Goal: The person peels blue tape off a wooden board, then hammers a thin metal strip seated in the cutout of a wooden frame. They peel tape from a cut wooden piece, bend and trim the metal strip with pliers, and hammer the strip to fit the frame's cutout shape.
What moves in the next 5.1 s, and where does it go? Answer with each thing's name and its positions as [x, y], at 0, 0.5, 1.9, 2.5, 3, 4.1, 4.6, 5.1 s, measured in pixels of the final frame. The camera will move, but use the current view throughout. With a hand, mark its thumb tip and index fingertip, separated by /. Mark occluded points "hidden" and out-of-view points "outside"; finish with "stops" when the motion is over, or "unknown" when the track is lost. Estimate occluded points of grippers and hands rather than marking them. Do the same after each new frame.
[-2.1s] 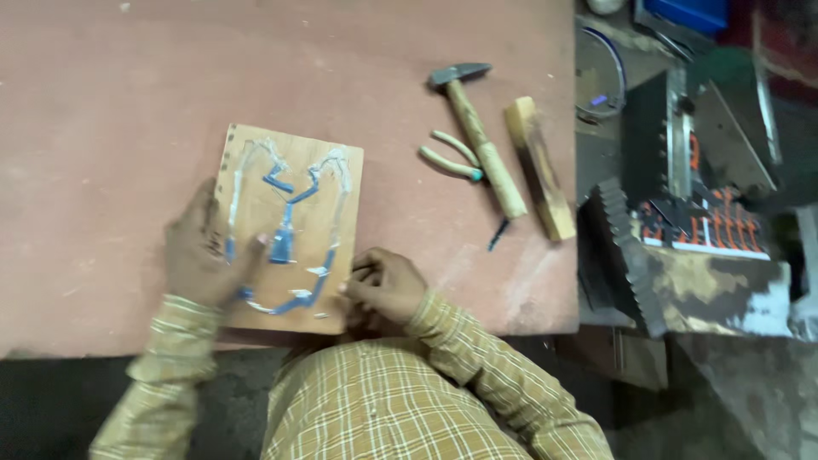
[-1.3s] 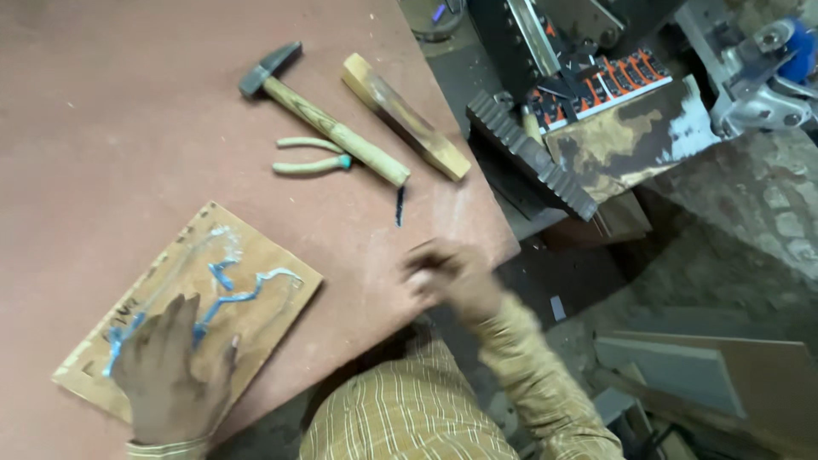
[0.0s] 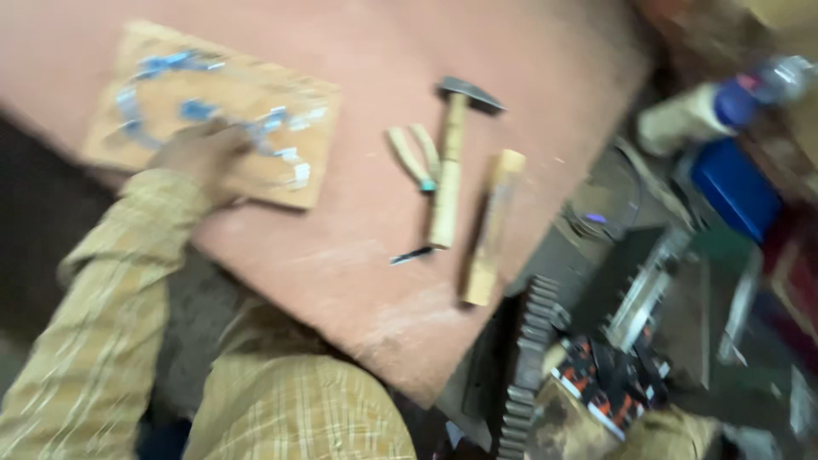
rectangular wooden board with cutout: [215, 118] [209, 114] [166, 88] [181, 95] [184, 99] [178, 103] [176, 98] [175, 91]
small flat metal blade: hidden hidden [163, 21] [171, 24] [173, 35] [180, 27] [196, 47] [201, 45]
short blue tape strip: [182, 60] [182, 60] [182, 60] [182, 60] [176, 68] outside stops
left hand: [239, 198]/[245, 144] [235, 197]/[246, 140] [136, 97]/[104, 29] [150, 83]/[111, 14] [151, 88]/[123, 24] [149, 83]/[151, 39] [162, 79]/[155, 30] [153, 58]/[140, 3]
right hand: [632, 343]/[648, 350] [594, 383]/[604, 379] [170, 7]/outside [182, 21]/[161, 3] [182, 40]/[168, 26] [189, 25]/[177, 13] [210, 46]/[190, 32] [210, 45]/[194, 33]

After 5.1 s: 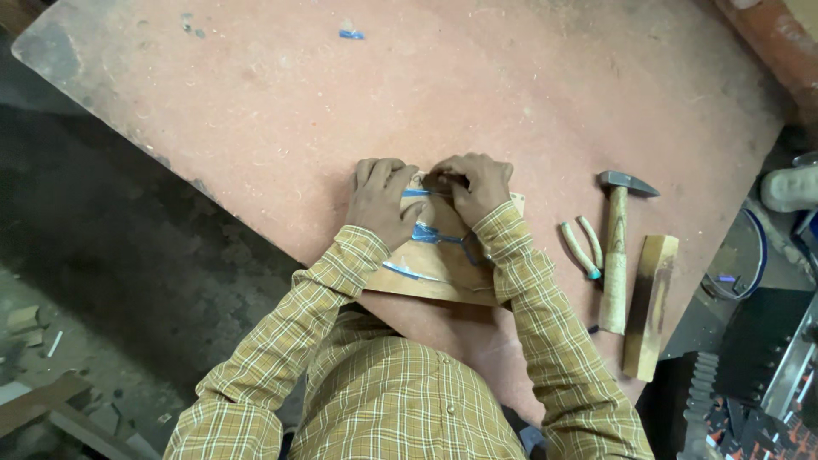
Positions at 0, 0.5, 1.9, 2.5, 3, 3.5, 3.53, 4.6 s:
small flat metal blade: [441, 183] [435, 175] [455, 189] [462, 179] [452, 188] [446, 186] [443, 189] [472, 218]
crumpled blue tape bunch: [415, 193] [415, 193] [434, 197] hidden hidden [347, 190] [347, 191] hidden
left hand: [416, 206]/[415, 165] [363, 179]/[365, 126] [421, 197]/[424, 189] [434, 216]/[437, 198] [424, 201]/[423, 200] [356, 192]/[352, 179] [357, 197]/[351, 182] [395, 215]/[396, 196]
right hand: [448, 182]/[436, 174] [439, 180]/[425, 171] [458, 181]/[458, 177] [470, 174]/[470, 173] [458, 186]/[457, 181] [450, 191]/[449, 185] [446, 194]/[446, 186] [476, 215]/[474, 210]

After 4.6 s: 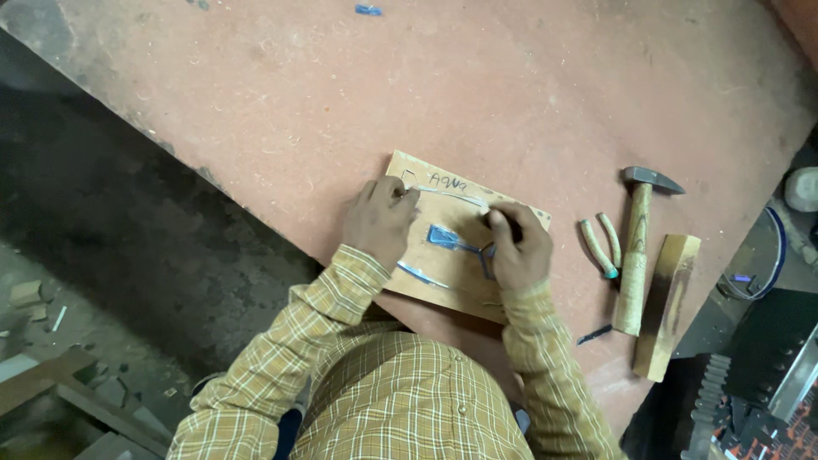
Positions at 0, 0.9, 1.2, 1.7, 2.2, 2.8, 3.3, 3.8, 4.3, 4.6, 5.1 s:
rectangular wooden board with cutout: [455, 240] [462, 241] [459, 241] [459, 242] [459, 245] [473, 249] [465, 252] [455, 247] stops
small flat metal blade: [493, 220] [491, 255] [483, 254] [488, 260] [497, 244] [567, 277] [529, 258] [574, 273] [569, 258] [558, 267] [582, 300]
crumpled blue tape bunch: hidden hidden hidden [454, 246] [461, 241] [452, 259] [444, 275] [485, 289] [474, 297] [477, 296] [467, 283]
left hand: [413, 216]/[414, 195] [446, 267]/[452, 214] [448, 269]/[455, 219] [457, 266]/[457, 236] [444, 242]/[454, 235] [422, 224]/[416, 224] [473, 263]/[463, 243] [479, 285]/[496, 272] [468, 295]/[472, 287] [468, 289]/[472, 281] [449, 282]/[454, 278]
right hand: [498, 216]/[496, 211] [483, 252]/[481, 240] [479, 249]/[474, 243] [481, 248]/[471, 246] [485, 249]/[482, 235] [546, 277]/[551, 267] [523, 260]/[513, 242] [560, 276]/[563, 264] [552, 258]/[558, 246] [541, 266]/[544, 258] [576, 298]/[583, 292]

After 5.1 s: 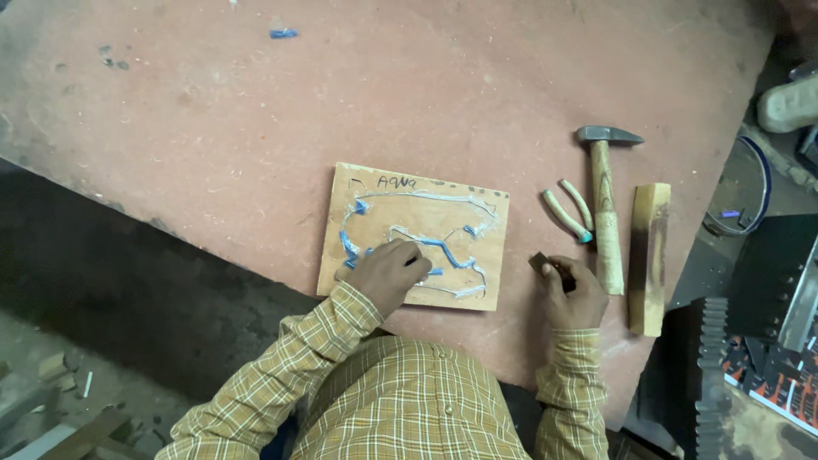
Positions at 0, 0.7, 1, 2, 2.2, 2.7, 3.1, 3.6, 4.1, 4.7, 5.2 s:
rectangular wooden board with cutout: [414, 238] [417, 236] [431, 234] [391, 212] [391, 213] [389, 209] [388, 207] [383, 206] [387, 205] stops
wooden-handled hammer: [605, 207] [605, 207] [605, 207] [603, 203] [603, 200] [651, 238] [543, 270] [497, 263] [590, 297] [464, 269] [529, 258]
small flat metal blade: [543, 266] [554, 280] stops
crumpled blue tape bunch: [432, 272] [306, 122] stops
left hand: [415, 275]/[419, 270] [380, 299]/[341, 237] [351, 256]/[343, 222] [341, 255]/[304, 190] [350, 262]/[315, 205] [355, 259]/[336, 219] [354, 258]/[338, 219] [354, 255]/[338, 216] [354, 251]/[339, 215] [347, 247]/[328, 207] [327, 185]/[340, 177]
right hand: [550, 264]/[556, 257] [478, 296]/[505, 263] [568, 252]/[544, 236] [585, 246]/[617, 239] [584, 244]/[618, 245] [573, 289]/[584, 274] [509, 328]/[513, 316] [507, 311]/[499, 310] [527, 323]/[517, 318] [476, 311]/[472, 310] [514, 309]/[502, 290]

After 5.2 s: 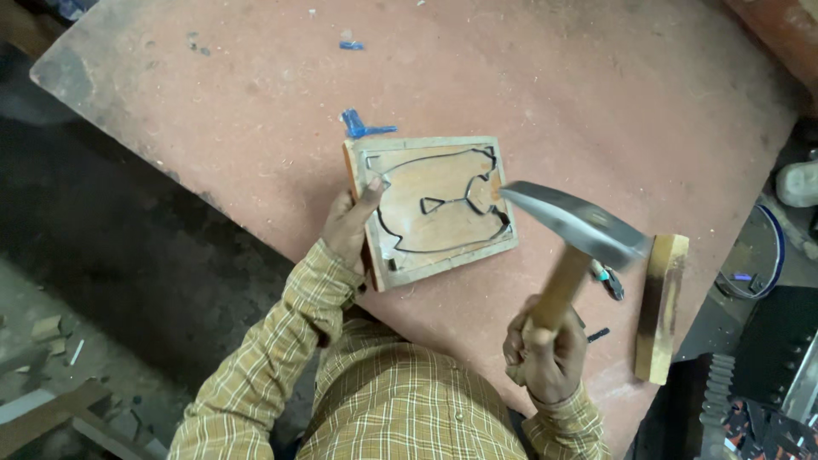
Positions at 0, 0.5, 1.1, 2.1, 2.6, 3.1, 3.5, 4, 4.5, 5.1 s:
rectangular wooden board with cutout: [432, 208] [443, 204] [450, 198] [433, 224] [437, 227] [438, 225] [437, 226] [442, 224] stops
wooden-handled hammer: [562, 281] [516, 257] [484, 283] [566, 266] [557, 258] [622, 269] [569, 259] [628, 295] [642, 293] [573, 328]
left hand: [377, 185]/[386, 181] [375, 178]/[390, 162] [379, 165]/[391, 151] [383, 194]/[393, 183] [380, 201]/[389, 187] [383, 198]/[391, 186] [384, 197]/[393, 193] [391, 193]/[396, 190] [394, 195]/[399, 186] [397, 199]/[398, 182]
right hand: [541, 328]/[529, 310] [503, 299]/[494, 298] [479, 325]/[484, 314] [557, 302]/[536, 294] [545, 291]/[529, 293] [582, 306]/[560, 302] [555, 307]/[532, 303] [558, 331]/[538, 311] [581, 338]/[554, 321] [538, 347]/[519, 354]

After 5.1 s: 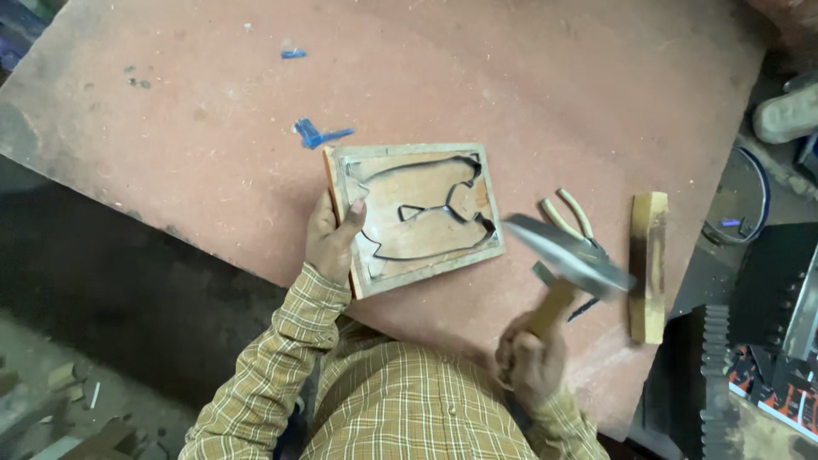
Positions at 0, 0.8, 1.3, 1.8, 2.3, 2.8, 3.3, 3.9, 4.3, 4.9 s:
rectangular wooden board with cutout: [414, 216] [416, 216] [416, 218] [423, 219] [424, 224] [442, 229] [433, 222] [402, 188] [353, 173] [451, 117]
wooden-handled hammer: [553, 300] [521, 242] [535, 298] [549, 249] [530, 251] [500, 254] [554, 322] [569, 319] [563, 326] [563, 326]
left hand: [361, 200]/[361, 183] [361, 200]/[363, 184] [366, 200]/[365, 187] [379, 212]/[376, 196] [378, 220]/[374, 198] [395, 233]/[380, 191] [389, 210]/[377, 173] [321, 200]/[333, 192] [276, 186]/[283, 171] [434, 125]/[426, 100]
right hand: [522, 324]/[506, 334] [510, 277]/[501, 283] [521, 321]/[513, 327] [526, 281]/[519, 285] [512, 280]/[505, 285] [490, 295]/[488, 294] [531, 358]/[536, 355] [571, 346]/[596, 335] [496, 337]/[508, 312] [404, 254]/[393, 241]

